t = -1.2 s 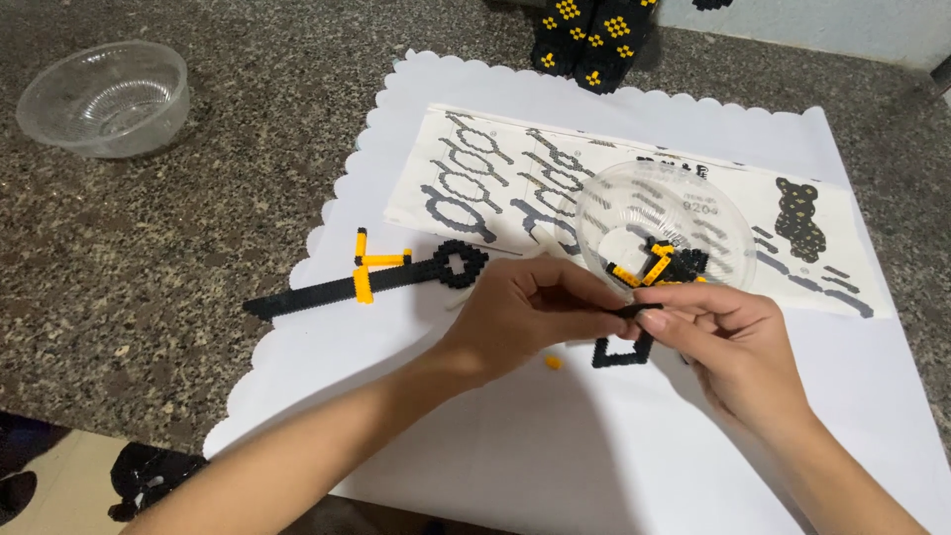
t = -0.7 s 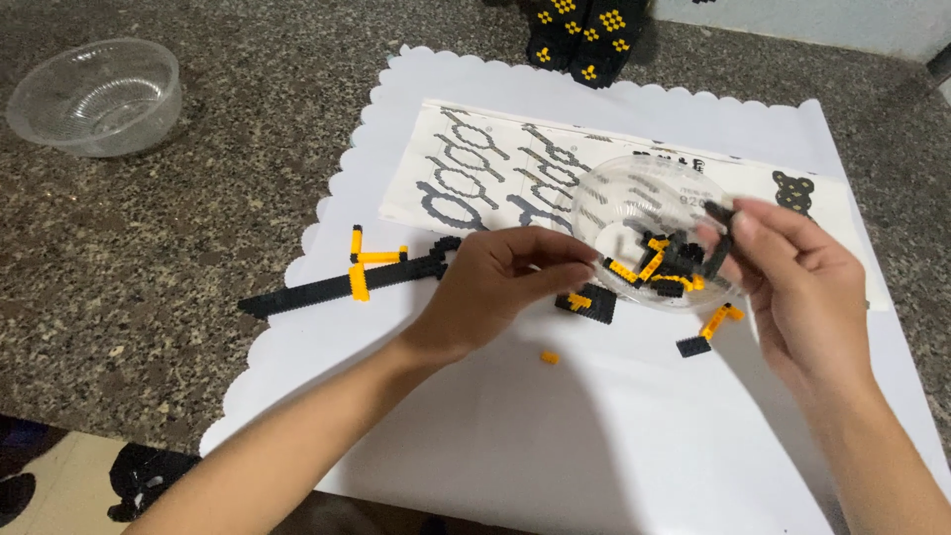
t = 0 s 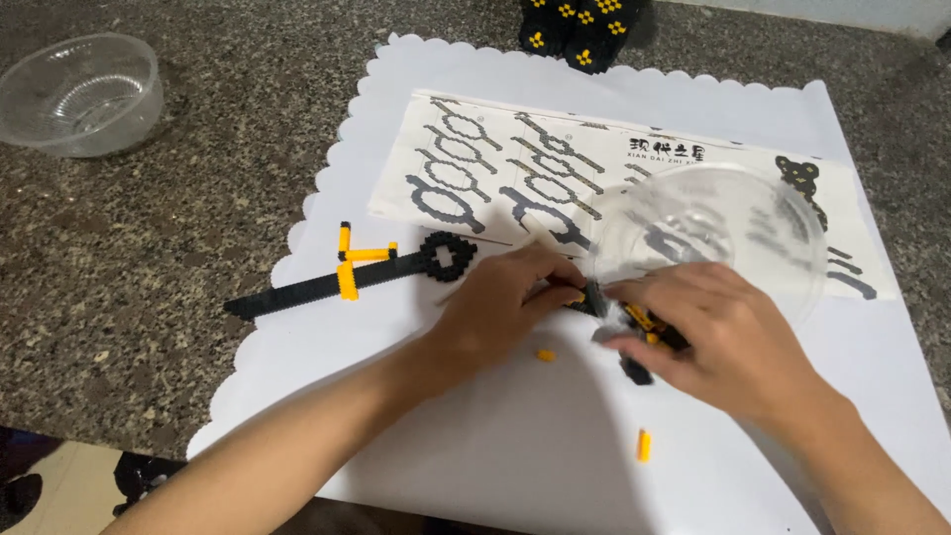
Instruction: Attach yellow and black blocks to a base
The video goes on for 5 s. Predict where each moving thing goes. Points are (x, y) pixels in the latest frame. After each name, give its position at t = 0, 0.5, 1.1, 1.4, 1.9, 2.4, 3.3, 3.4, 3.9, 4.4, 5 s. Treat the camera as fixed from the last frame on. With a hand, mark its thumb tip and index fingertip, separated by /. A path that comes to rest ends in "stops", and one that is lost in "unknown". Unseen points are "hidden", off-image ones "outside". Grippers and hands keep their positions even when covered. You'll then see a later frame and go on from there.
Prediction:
clear plastic bowl of blocks: (710, 250) (724, 247) (722, 246) (732, 250) (686, 239) (657, 227) stops
black rectangular base with yellow blocks: (585, 299) (585, 299) (585, 299) (585, 299) (585, 299) (585, 299) (585, 299) (585, 299) (585, 299) (585, 299) (608, 300)
bent yellow block strip with black end: (713, 322) (713, 322) (713, 322) (713, 322) (713, 322) (713, 322) (705, 353) (707, 357) (696, 367) (658, 221) hidden
black block strip: (636, 369) (626, 367) (693, 261) hidden hidden hidden hidden hidden hidden hidden hidden
left hand: (573, 290)/(578, 283) (624, 391)/(613, 386) (607, 301)/(614, 288) (626, 462)/(616, 466) (614, 380)/(645, 397) (637, 356)/(696, 350) (596, 277)/(612, 273) (599, 240)/(597, 247) (534, 274)/(532, 280) (551, 266)/(570, 259) (626, 300)/(635, 280)
right hand: (608, 347)/(616, 297) (662, 303)/(652, 293) (681, 290)/(677, 241) (755, 208)/(783, 191) (758, 226)/(756, 201) (801, 244)/(767, 264) (692, 373)/(683, 355) (692, 374)/(688, 357) (730, 386)/(707, 374) (708, 245)/(688, 201) (669, 300)/(653, 259)

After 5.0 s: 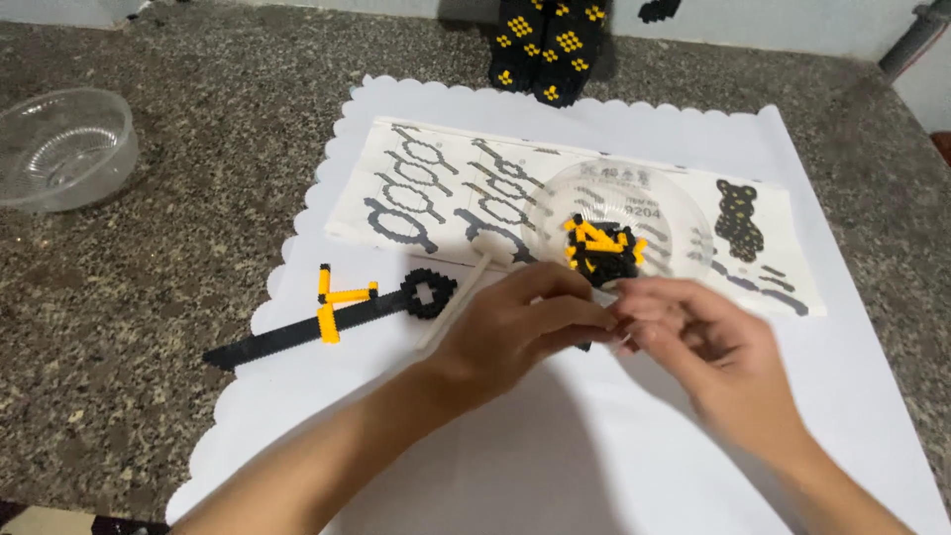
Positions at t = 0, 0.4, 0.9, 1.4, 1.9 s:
left hand: (600, 332)/(606, 314) (595, 358)/(606, 319) (548, 344)/(562, 334) stops
right hand: (641, 330)/(624, 291) (608, 345)/(594, 340) (598, 347)/(586, 334) (590, 356)/(588, 331) (600, 349)/(599, 318)

